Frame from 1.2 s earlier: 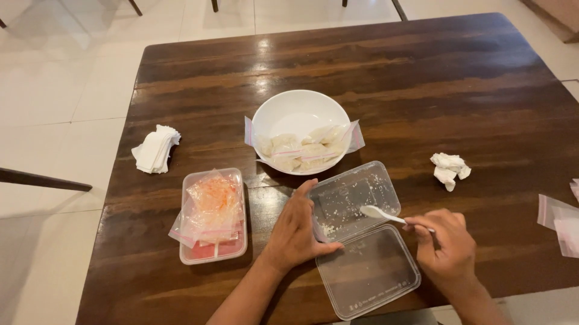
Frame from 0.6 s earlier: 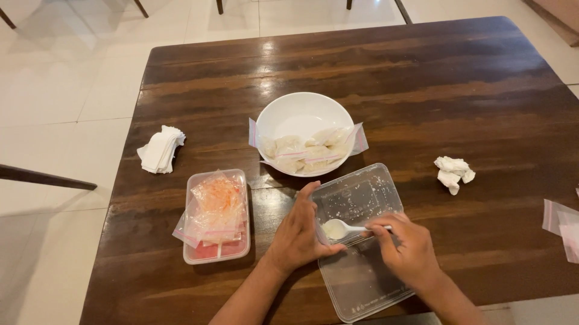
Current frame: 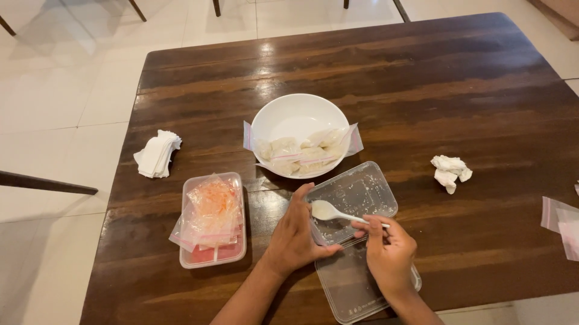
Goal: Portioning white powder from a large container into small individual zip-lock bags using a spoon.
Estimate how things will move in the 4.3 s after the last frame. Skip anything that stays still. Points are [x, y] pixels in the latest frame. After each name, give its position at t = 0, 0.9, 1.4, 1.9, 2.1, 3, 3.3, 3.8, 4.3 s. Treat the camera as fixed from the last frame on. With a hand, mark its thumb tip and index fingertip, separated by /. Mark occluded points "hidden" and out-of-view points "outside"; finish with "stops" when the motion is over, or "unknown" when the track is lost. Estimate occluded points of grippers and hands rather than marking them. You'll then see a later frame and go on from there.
white plastic spoon: [340, 215] [353, 207] [340, 209] [320, 224] [322, 226] [351, 204] stops
small zip-lock bag of white powder: [318, 232] [304, 217] [307, 211] [306, 213] [309, 213] [305, 174] [338, 152] [355, 138] [363, 149]
left hand: [343, 251]/[312, 191] [326, 219]/[295, 203] [329, 223]/[298, 191] [330, 227]/[301, 191] [327, 227]/[301, 192] [340, 171]/[294, 137] [365, 134]/[316, 108] [378, 154]/[378, 135] [362, 141]/[368, 136]
right hand: [371, 219]/[363, 218] [399, 211]/[385, 212] [383, 216]/[371, 215] [351, 241]/[340, 234] [348, 240]/[335, 234] [382, 201]/[401, 159] [347, 169]/[355, 179] [380, 142]/[368, 123] [382, 137]/[376, 142]

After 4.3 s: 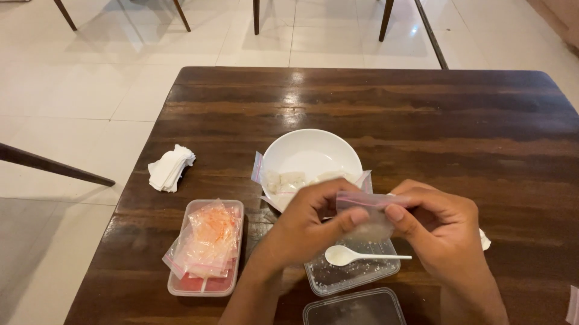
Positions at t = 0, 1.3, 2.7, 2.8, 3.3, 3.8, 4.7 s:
clear plastic lid: [355, 311] [355, 311] [369, 309] [368, 302] [369, 248] [351, 265] [357, 269]
small zip-lock bag of white powder: [368, 215] [313, 200] stops
left hand: [365, 215]/[373, 207] [282, 192]/[282, 166] outside/[329, 250] [350, 321]/[334, 241] [295, 217]/[318, 237] [306, 249]/[296, 257] [312, 244]/[305, 254]
right hand: [388, 211]/[382, 212] [378, 226]/[381, 212] [419, 260]/[399, 230] [416, 260]/[409, 226] [412, 240]/[407, 220] [395, 260]/[392, 238] [401, 267]/[400, 259]

